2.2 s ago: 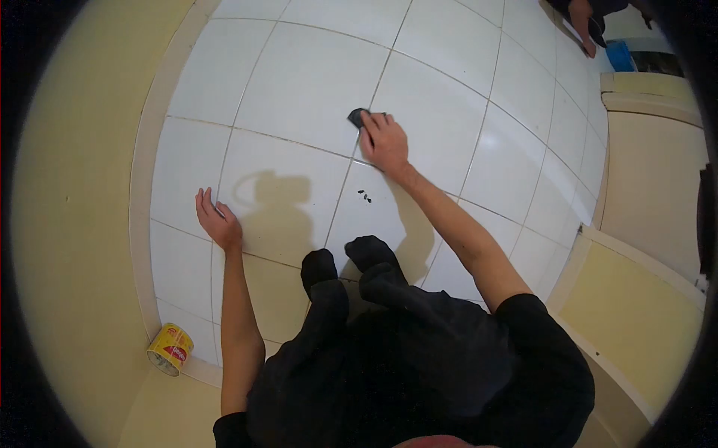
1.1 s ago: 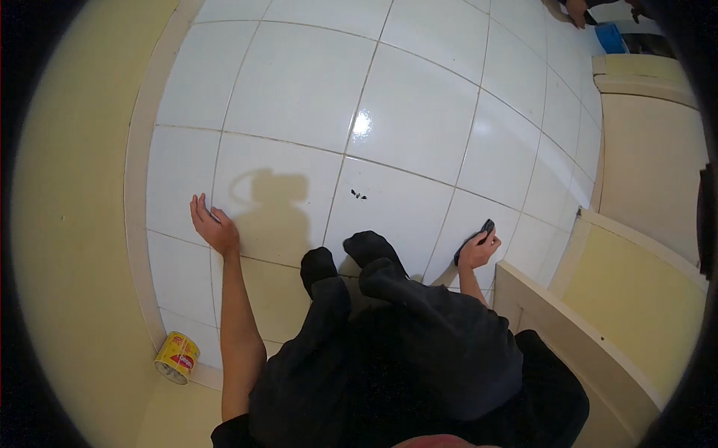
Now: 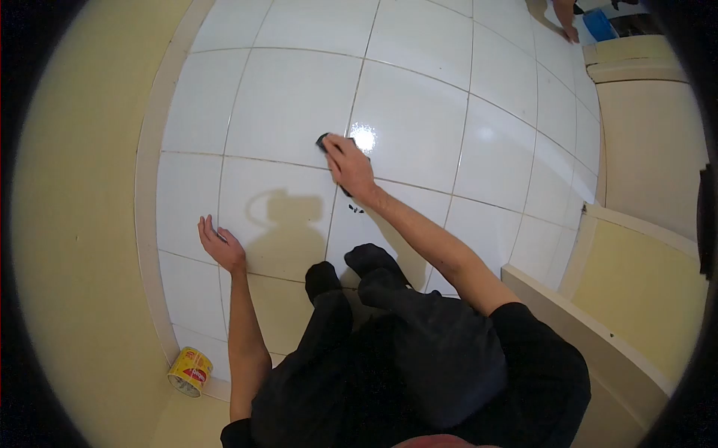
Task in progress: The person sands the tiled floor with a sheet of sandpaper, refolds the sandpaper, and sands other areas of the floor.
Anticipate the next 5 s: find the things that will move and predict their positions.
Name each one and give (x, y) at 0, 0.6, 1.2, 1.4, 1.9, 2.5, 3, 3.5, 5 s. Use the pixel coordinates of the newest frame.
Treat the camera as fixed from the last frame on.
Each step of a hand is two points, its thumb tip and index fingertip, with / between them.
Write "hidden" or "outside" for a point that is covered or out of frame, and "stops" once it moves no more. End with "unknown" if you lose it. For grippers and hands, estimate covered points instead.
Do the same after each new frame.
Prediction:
dark gray sandpaper sheet: (334, 155) (439, 178) (480, 193) (478, 146) (375, 81) (319, 140) (429, 171) (457, 183) (302, 42)
right hand: (329, 156)/(325, 140) (443, 164)/(442, 151) (486, 185)/(494, 173) (483, 135)/(491, 125) (363, 72)/(369, 55) (314, 144)/(298, 130) (431, 160)/(428, 141) (464, 172)/(474, 160) (293, 37)/(293, 23)

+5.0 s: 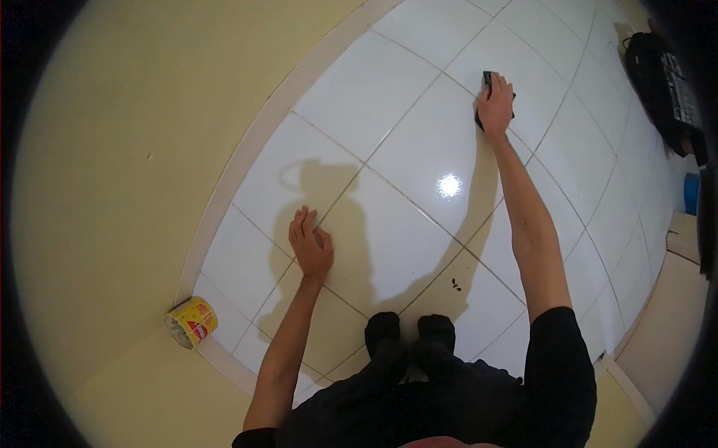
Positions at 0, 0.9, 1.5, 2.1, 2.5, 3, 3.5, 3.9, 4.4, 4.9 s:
dark gray sandpaper sheet: (491, 100) (375, 75) (352, 161) (406, 256) (535, 270) (526, 199) (462, 172) (430, 241) (494, 265) (509, 204)
left hand: (319, 231)/(313, 211) (318, 231)/(312, 212) (317, 233)/(311, 213) (315, 234)/(313, 218) (266, 265)/(262, 253) stops
right hand: (486, 89)/(492, 74) (364, 69)/(355, 56) (352, 167)/(331, 159) (414, 268)/(390, 267) (542, 265)/(544, 248) (531, 188)/(538, 174) (458, 165)/(452, 148) (428, 244)/(414, 234) (503, 258)/(494, 241) (514, 197)/(520, 182)

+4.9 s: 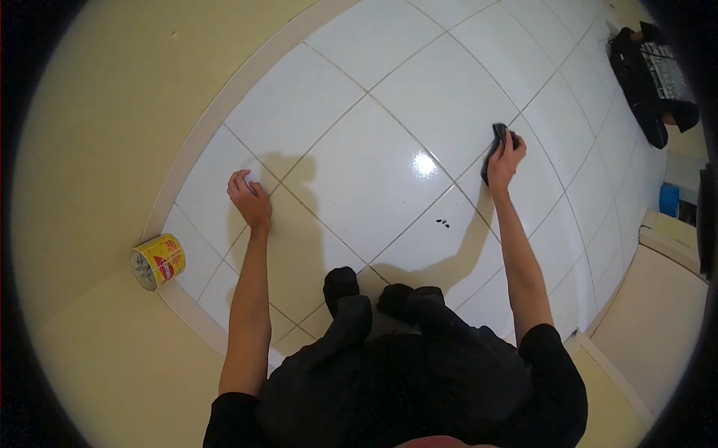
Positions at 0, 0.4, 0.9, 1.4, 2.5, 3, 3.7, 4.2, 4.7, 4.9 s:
dark gray sandpaper sheet: (497, 150) (391, 80) (286, 80) (281, 153) (466, 175) (421, 104) (359, 180) (423, 220) (513, 235) (512, 215)
right hand: (502, 143)/(508, 131) (383, 79)/(383, 63) (278, 89)/(265, 77) (288, 164)/(268, 173) (472, 174)/(454, 157) (420, 101)/(422, 82) (370, 191)/(347, 194) (429, 219)/(408, 216) (519, 233)/(524, 216) (515, 214)/(524, 201)

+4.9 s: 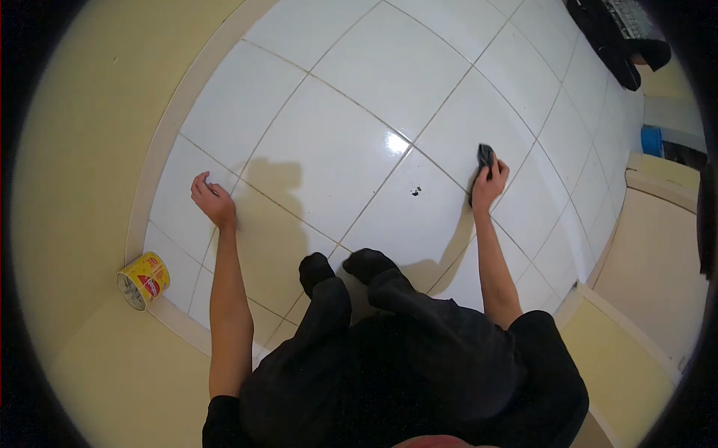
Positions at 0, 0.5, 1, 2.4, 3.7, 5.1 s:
dark gray sandpaper sheet: (482, 169) (397, 109) (365, 158) (511, 213) (481, 221) (455, 208)
right hand: (485, 168)/(492, 153) (397, 115)/(389, 97) (370, 176)/(349, 168) (523, 207)/(531, 204) (487, 205)/(486, 193) (451, 204)/(458, 184)

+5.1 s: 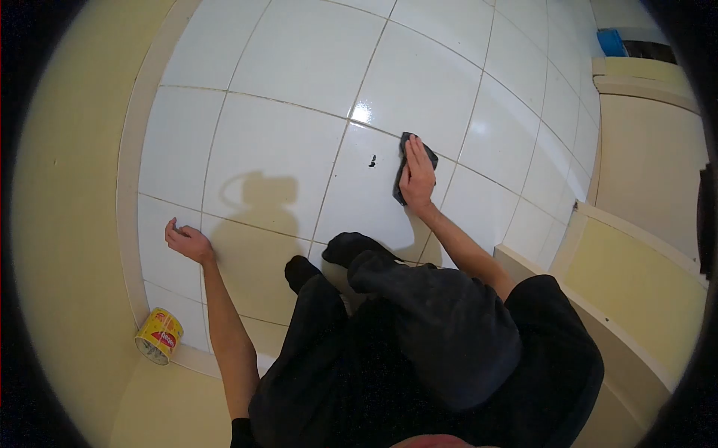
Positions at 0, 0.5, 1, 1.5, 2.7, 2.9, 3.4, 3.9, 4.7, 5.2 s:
dark gray sandpaper sheet: (414, 167) (349, 157) (262, 202) (283, 174) (453, 178) (409, 137) (348, 124) (326, 81) (302, 136) (317, 138)
small cluster of dark debris: (372, 161) (315, 190) (261, 220) stops
left hand: (181, 229)/(173, 219) (182, 229)/(173, 219) (181, 229)/(172, 219) (181, 229)/(173, 219) (177, 231)/(171, 223) (177, 205)/(172, 197) (314, 133)/(318, 111) (247, 96)/(250, 84) (264, 146)/(295, 127) (309, 148)/(309, 132)
right hand: (410, 165)/(409, 142) (343, 158)/(332, 139) (260, 216)/(239, 209) (283, 183)/(259, 171) (462, 164)/(458, 154) (422, 142)/(409, 130) (372, 114)/(318, 90) (391, 49)/(374, 36) (332, 180)/(307, 165) (395, 148)/(337, 176)

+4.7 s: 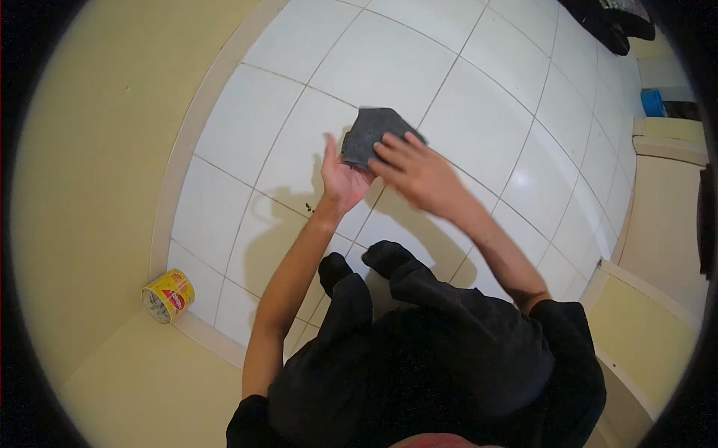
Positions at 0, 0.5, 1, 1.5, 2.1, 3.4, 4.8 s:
dark gray sandpaper sheet: (377, 137) (389, 143) (504, 169) (544, 222) (545, 220) (430, 204) (474, 159)
left hand: (340, 137)/(371, 128) (381, 149)/(381, 136) (357, 200)/(361, 192) (242, 204)/(244, 200) stops
right hand: (395, 181)/(377, 163) (453, 168)/(396, 183) (525, 164)/(516, 158) (547, 216)/(561, 217) (538, 212)/(554, 212) (432, 226)/(428, 196) (470, 174)/(477, 149)

